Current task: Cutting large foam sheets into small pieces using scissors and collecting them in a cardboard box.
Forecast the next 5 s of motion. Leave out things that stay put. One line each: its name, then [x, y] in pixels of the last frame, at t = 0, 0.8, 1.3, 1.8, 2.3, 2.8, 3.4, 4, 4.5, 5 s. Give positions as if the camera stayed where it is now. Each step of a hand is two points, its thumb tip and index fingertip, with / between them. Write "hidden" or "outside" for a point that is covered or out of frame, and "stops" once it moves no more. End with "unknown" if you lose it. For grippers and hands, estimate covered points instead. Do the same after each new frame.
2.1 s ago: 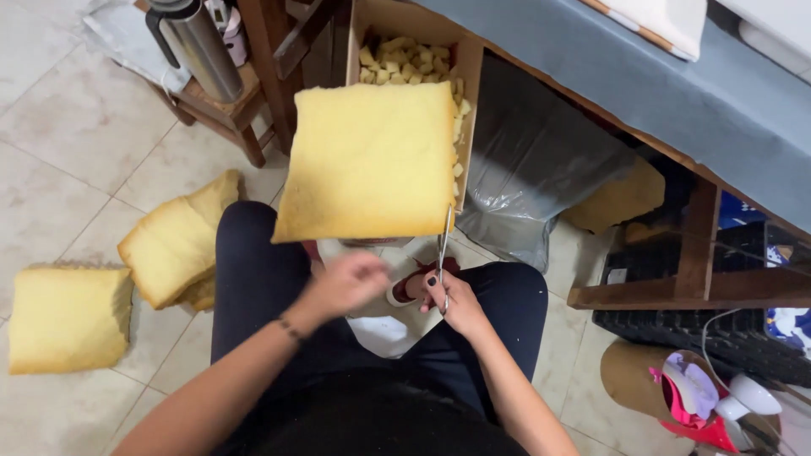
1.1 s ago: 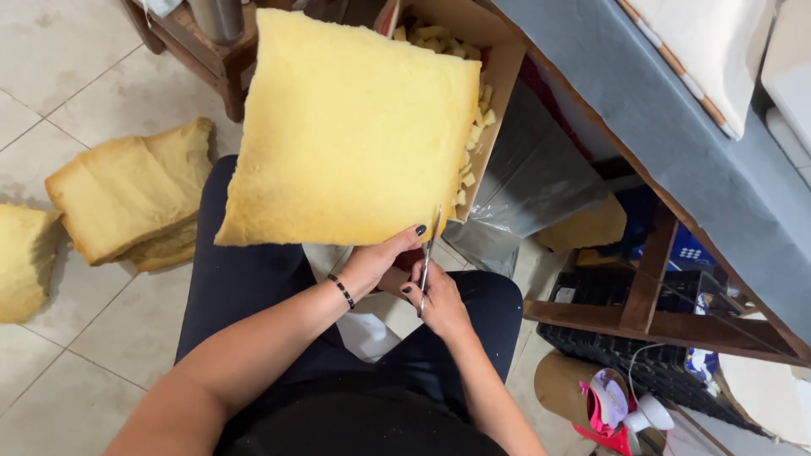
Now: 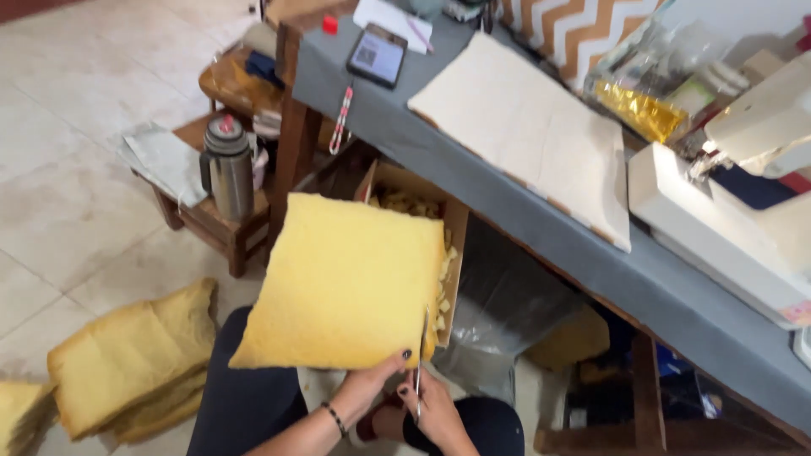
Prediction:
yellow foam sheet: [348, 285] [371, 278] [364, 288] [410, 279] [409, 348] [455, 373] [439, 332] [454, 373] [444, 361] [442, 361]
metal scissors: [419, 367] [435, 364] [442, 352] [463, 339] [474, 343] [481, 336] [489, 332] [478, 296] [488, 292] [472, 262]
yellow foam strip: hidden hidden hidden hidden [486, 328] [520, 363] [512, 315] [526, 327] [536, 344] [522, 357]
left hand: [406, 353]/[404, 358] [361, 338]/[354, 341] [361, 387]/[359, 370] [392, 373]/[392, 389] [442, 307]/[452, 258] [466, 318]/[473, 279] [463, 283]/[461, 242] [478, 318]/[481, 274] [474, 293]/[473, 277] [479, 295]/[486, 237]
right hand: [402, 384]/[410, 392] [412, 391]/[429, 404] [414, 373]/[424, 378] [439, 386]/[464, 386] [485, 432]/[508, 382] [506, 406]/[535, 394] [519, 413]/[542, 369] [492, 380]/[524, 337] [500, 372]/[528, 328] [530, 321]/[530, 319]

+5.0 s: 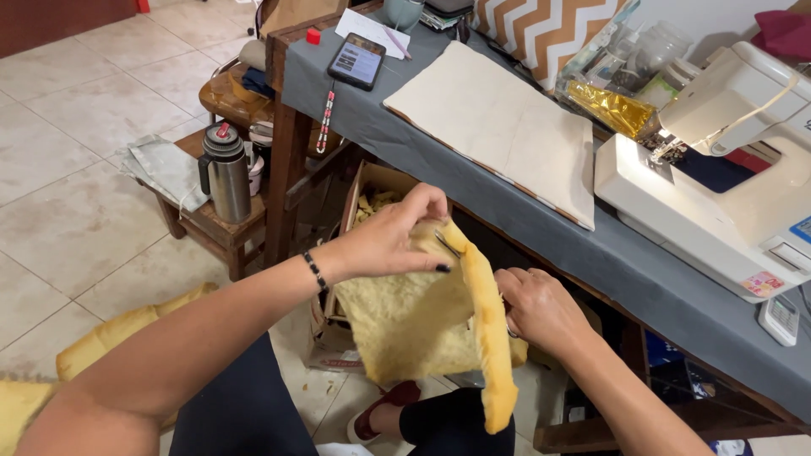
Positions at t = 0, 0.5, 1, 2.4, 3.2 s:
yellow foam sheet: [408, 317] [414, 310] [413, 310] [391, 337] [400, 289]
metal scissors: [450, 248] [443, 264] [436, 281] [467, 362] [512, 408]
yellow foam strip: [489, 323] [479, 318] [476, 271] [422, 239] hidden
left hand: [445, 264]/[449, 212] [437, 278]/[448, 264] [414, 255]/[426, 251] [371, 302]/[398, 253] [382, 278]/[400, 220]
right hand: [505, 300]/[505, 298] [479, 296]/[480, 289] [448, 310]/[463, 295] [469, 394]/[488, 374] outside/[516, 407]

